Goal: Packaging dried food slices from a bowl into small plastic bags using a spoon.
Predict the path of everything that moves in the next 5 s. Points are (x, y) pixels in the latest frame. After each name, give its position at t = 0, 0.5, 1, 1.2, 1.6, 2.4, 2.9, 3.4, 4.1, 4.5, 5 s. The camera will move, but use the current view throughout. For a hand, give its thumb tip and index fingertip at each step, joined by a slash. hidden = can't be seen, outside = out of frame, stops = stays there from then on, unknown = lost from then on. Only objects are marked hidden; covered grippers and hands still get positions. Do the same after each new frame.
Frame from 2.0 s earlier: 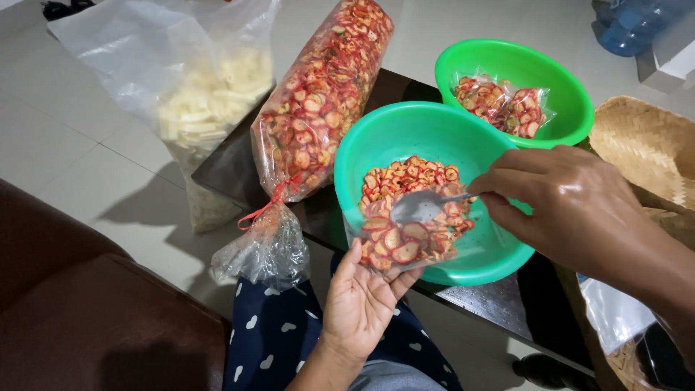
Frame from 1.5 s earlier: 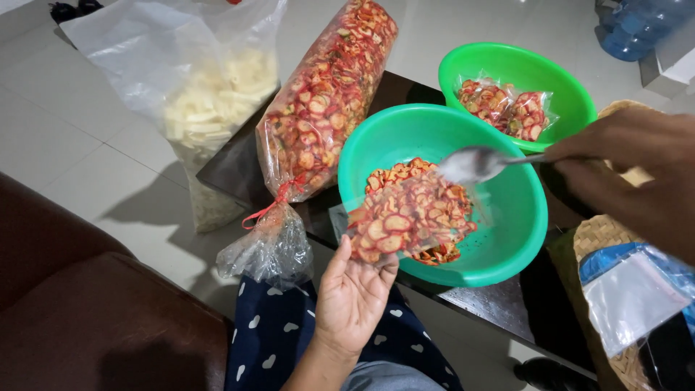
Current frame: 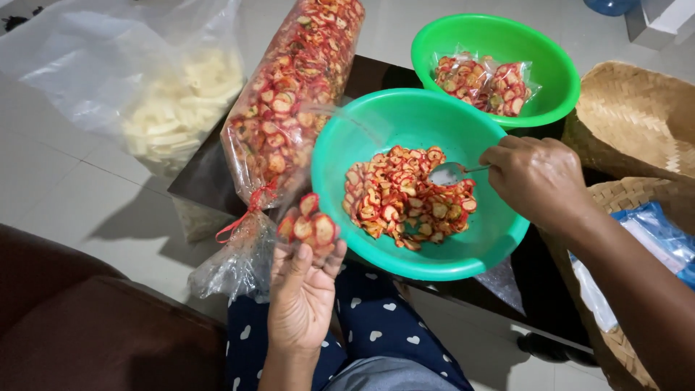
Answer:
metal spoon: (460, 172) (463, 195) (454, 206) (453, 202) (446, 202) (447, 213) (435, 218) (444, 213) (550, 154) (497, 184) (460, 207)
small clear plastic bag of dried slices: (329, 182) (336, 186) (345, 189) (346, 189) (354, 190) (379, 186) (402, 180) (392, 179) (412, 199) (430, 209) (422, 213)
left hand: (307, 249)/(295, 214) (316, 247)/(301, 215) (321, 249)/(309, 216) (321, 249)/(310, 217) (328, 248)/(316, 218) (346, 243)/(331, 210) (362, 233)/(350, 199) (355, 230)/(341, 200) (381, 243)/(369, 213) (393, 250)/(383, 218) (391, 248)/(383, 221)
right hand: (500, 161)/(485, 161) (496, 186)/(495, 199) (483, 194)/(474, 199) (482, 195)/(473, 195) (475, 198)/(465, 197) (478, 203)/(467, 203) (456, 210)/(448, 213) (473, 206)/(465, 204) (614, 135)/(591, 134) (552, 163)/(528, 160) (502, 188)/(484, 189)

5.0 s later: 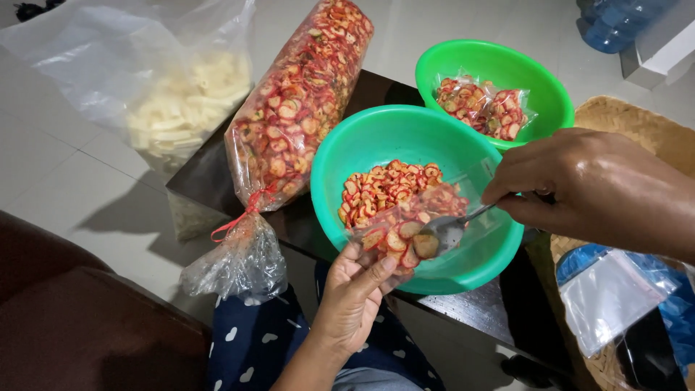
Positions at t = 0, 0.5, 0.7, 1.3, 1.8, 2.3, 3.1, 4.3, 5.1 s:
metal spoon: (462, 222) (475, 197) (508, 169) (478, 205) (461, 210) (455, 216) (451, 225) (506, 183) (451, 199)
small clear plastic bag of dried slices: (424, 226) (429, 223) (422, 217) (402, 198) (404, 201) (405, 202) (403, 202) (419, 223) (429, 227)
left hand: (392, 258)/(385, 231) (390, 258)/(385, 230) (384, 254)/(376, 227) (362, 243)/(352, 212) (364, 244)/(352, 213) (365, 245)/(356, 216) (363, 246)/(354, 216) (384, 261)/(375, 232) (396, 262)/(389, 228)
right hand: (504, 207)/(486, 206) (529, 190)/(509, 178) (567, 163)/(550, 153) (516, 194)/(500, 195) (482, 204)/(489, 212) (480, 208)/(470, 209) (480, 217)/(468, 218) (568, 166)/(547, 161) (497, 178)/(485, 180)

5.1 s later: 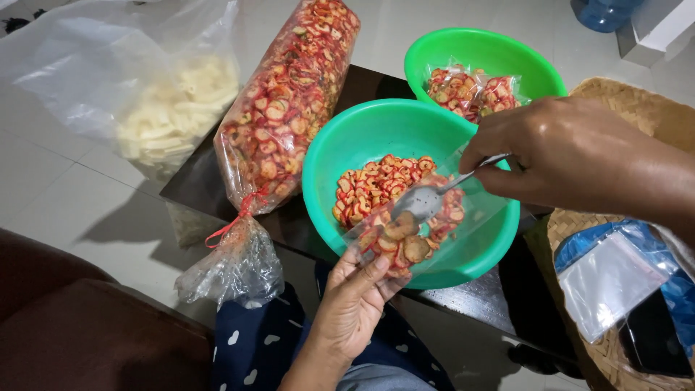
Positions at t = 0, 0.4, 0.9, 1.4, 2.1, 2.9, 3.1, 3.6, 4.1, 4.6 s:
metal spoon: (437, 192) (448, 172) (487, 152) (417, 162) (440, 225) (466, 192) (465, 194) (447, 210) (442, 218) (490, 185)
small clear plastic bag of dried slices: (418, 222) (416, 215) (362, 185) (343, 170) (332, 152) (343, 168) (346, 172) (355, 179) (354, 181) (378, 198)
left hand: (386, 259)/(379, 224) (377, 256)/(366, 221) (346, 238)/(334, 204) (334, 226)/(316, 197) (341, 214)/(315, 187) (344, 223)/(332, 197) (348, 225)/(335, 198) (354, 232)/(341, 203) (352, 235)/(339, 206) (367, 246)/(359, 213)
right hand: (481, 169)/(469, 171) (496, 148)/(479, 149) (521, 141)/(527, 140) (446, 169)/(434, 163) (481, 213)/(475, 219) (504, 184)/(496, 183) (500, 183)/(499, 195) (473, 198)/(467, 200) (470, 206)/(458, 209) (532, 173)/(516, 177)

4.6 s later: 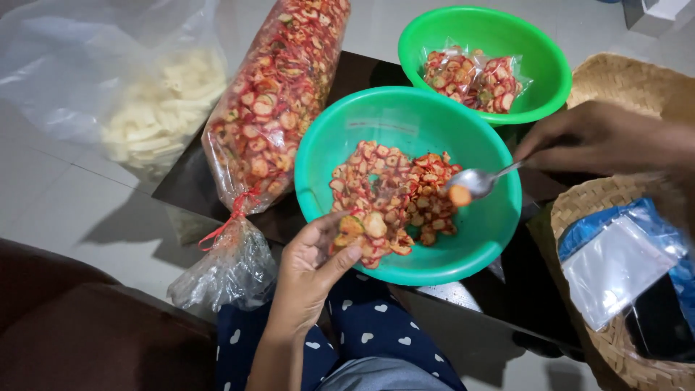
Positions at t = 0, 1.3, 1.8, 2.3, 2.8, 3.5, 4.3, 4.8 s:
metal spoon: (489, 177) (454, 203) (444, 192) (514, 91) (452, 177) (418, 191) (412, 154) (410, 144)
small clear plastic bag of dried slices: (370, 198) (416, 240) (410, 237) (379, 217) (358, 203) (344, 201) stops
left hand: (360, 248)/(351, 213) (389, 285)/(388, 237) (387, 280)/(387, 234) (362, 268)/(356, 224) (338, 258)/(329, 214) (325, 257)/(315, 213) stops
right hand: (532, 164)/(516, 167) (496, 171)/(479, 173) (488, 177)/(474, 171) (585, 69)/(570, 55) (482, 168)/(474, 163) (446, 179)/(445, 182) (441, 143)/(434, 147) (435, 135)/(431, 137)

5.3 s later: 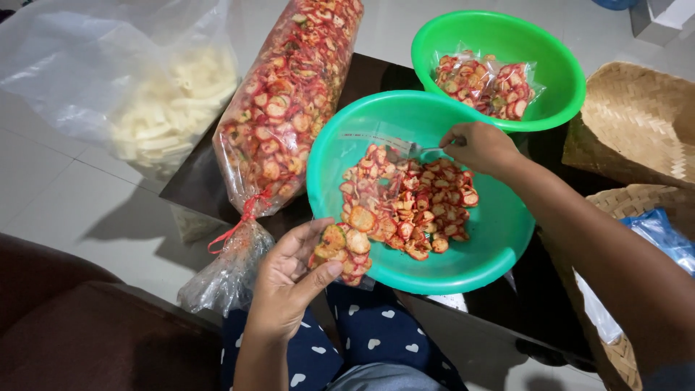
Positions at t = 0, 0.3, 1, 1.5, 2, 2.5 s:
metal spoon: (418, 151) (426, 150) (503, 130) (489, 177) (463, 212) (449, 224)
small clear plastic bag of dried slices: (357, 211) (359, 211) (372, 227) (394, 253) (415, 262) (418, 265)
left hand: (339, 264)/(331, 222) (342, 265)/(335, 222) (352, 274)/(347, 230) (368, 297)/(372, 250) (382, 301)/(387, 258) (390, 302)/(393, 255)
right hand: (447, 147)/(444, 149) (457, 148)/(454, 150) (559, 119)/(545, 123) (548, 152)/(520, 153) (508, 182)/(485, 184) (478, 200)/(465, 207)

